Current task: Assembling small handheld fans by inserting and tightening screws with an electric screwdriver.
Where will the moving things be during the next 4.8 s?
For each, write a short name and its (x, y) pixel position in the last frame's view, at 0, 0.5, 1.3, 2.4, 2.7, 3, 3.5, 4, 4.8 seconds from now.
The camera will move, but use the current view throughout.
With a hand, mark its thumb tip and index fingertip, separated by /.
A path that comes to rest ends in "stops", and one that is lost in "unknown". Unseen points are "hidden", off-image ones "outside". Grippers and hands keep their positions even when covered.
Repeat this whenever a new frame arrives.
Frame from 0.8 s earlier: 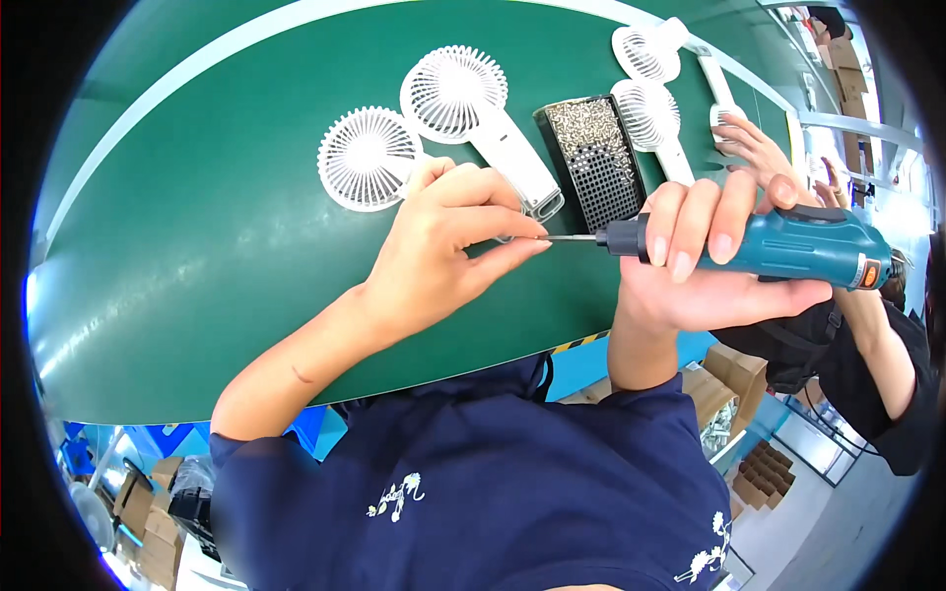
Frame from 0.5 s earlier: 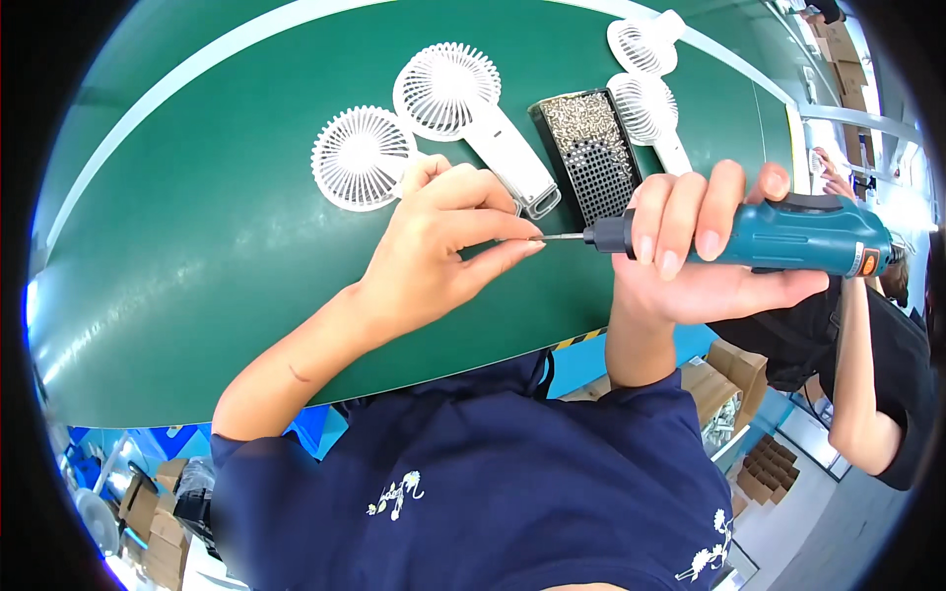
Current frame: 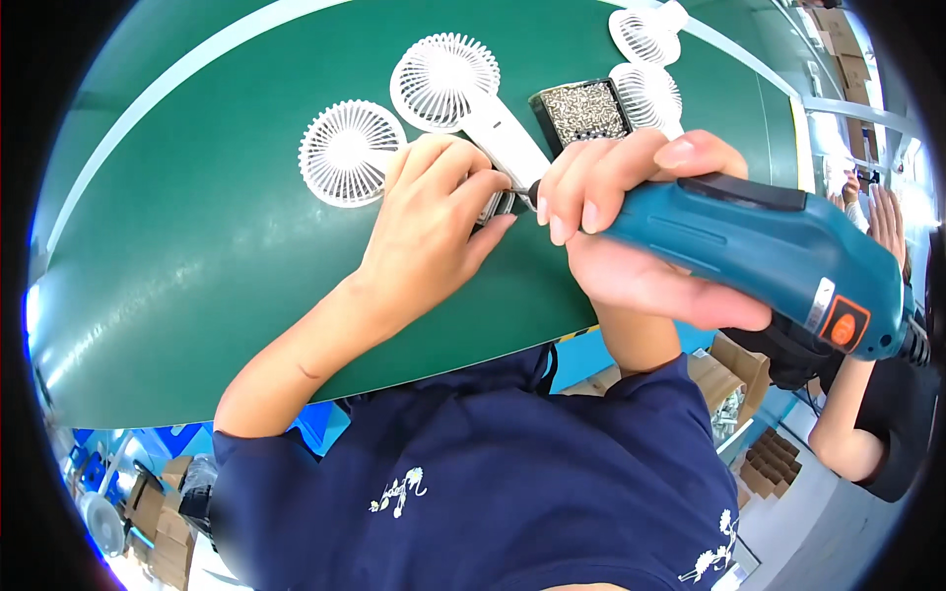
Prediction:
teal electric screwdriver: (724, 244) (719, 228) (757, 178) (708, 329) (671, 314) (656, 307) (736, 238) (678, 287) (679, 210)
white handheld fan: (378, 160) (377, 161) (370, 171) (407, 171) (404, 179) (404, 179) (382, 185) (657, 94) (708, 115)
white handheld fan: (469, 106) (469, 106) (469, 106) (469, 106) (469, 106) (469, 106) (437, 123) (730, 73) (728, 86)
left hand: (496, 222)/(502, 190) (498, 215)/(497, 187) (493, 212)/(499, 185) (446, 206)/(451, 172) (446, 209)/(449, 175) (447, 210)/(452, 176) (431, 222)/(449, 166) (691, 138)/(716, 116) (701, 113)/(683, 46)
right hand: (759, 356)/(690, 144) (738, 335)/(622, 143) (787, 257)/(727, 102) (747, 430)/(733, 243) (717, 410)/(662, 221) (709, 404)/(631, 227) (748, 248)/(720, 213) (664, 296)/(654, 263) (689, 209)/(670, 183)

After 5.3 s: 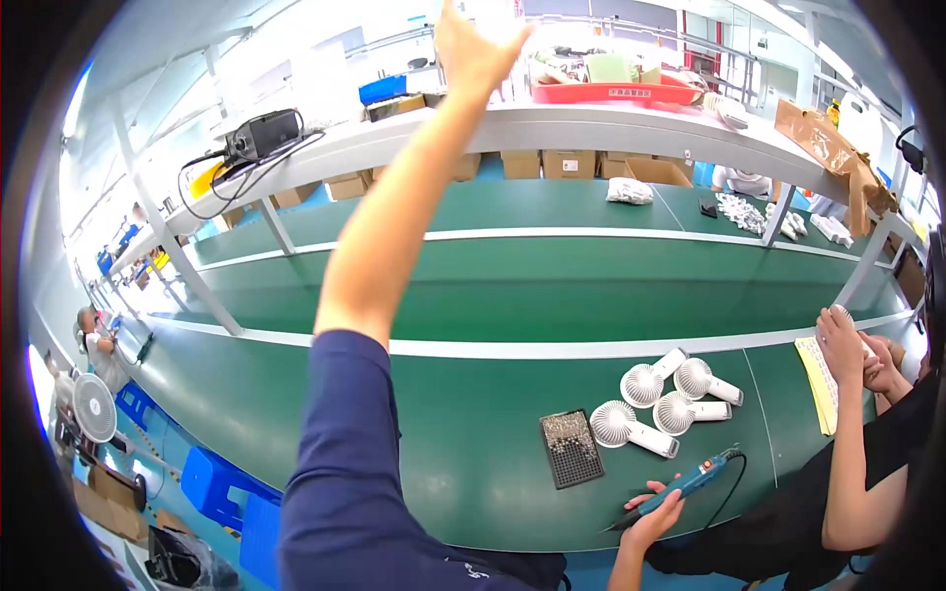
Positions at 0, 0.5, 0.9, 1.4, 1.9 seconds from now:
teal electric screwdriver: (677, 489) (528, 457) (501, 402) stops
clear plastic water bottle: (492, 18) (327, 222) (331, 488) (340, 524) hidden
left hand: (518, 42)/(479, 22) (276, 210)/(246, 149) (346, 490)/(308, 446) (369, 547)/(333, 506) (338, 565)/(338, 542)
right hand: (680, 491)/(678, 474) (524, 485)/(540, 452) (510, 419)/(526, 410) (511, 426)/(522, 403) (495, 477)/(496, 464)

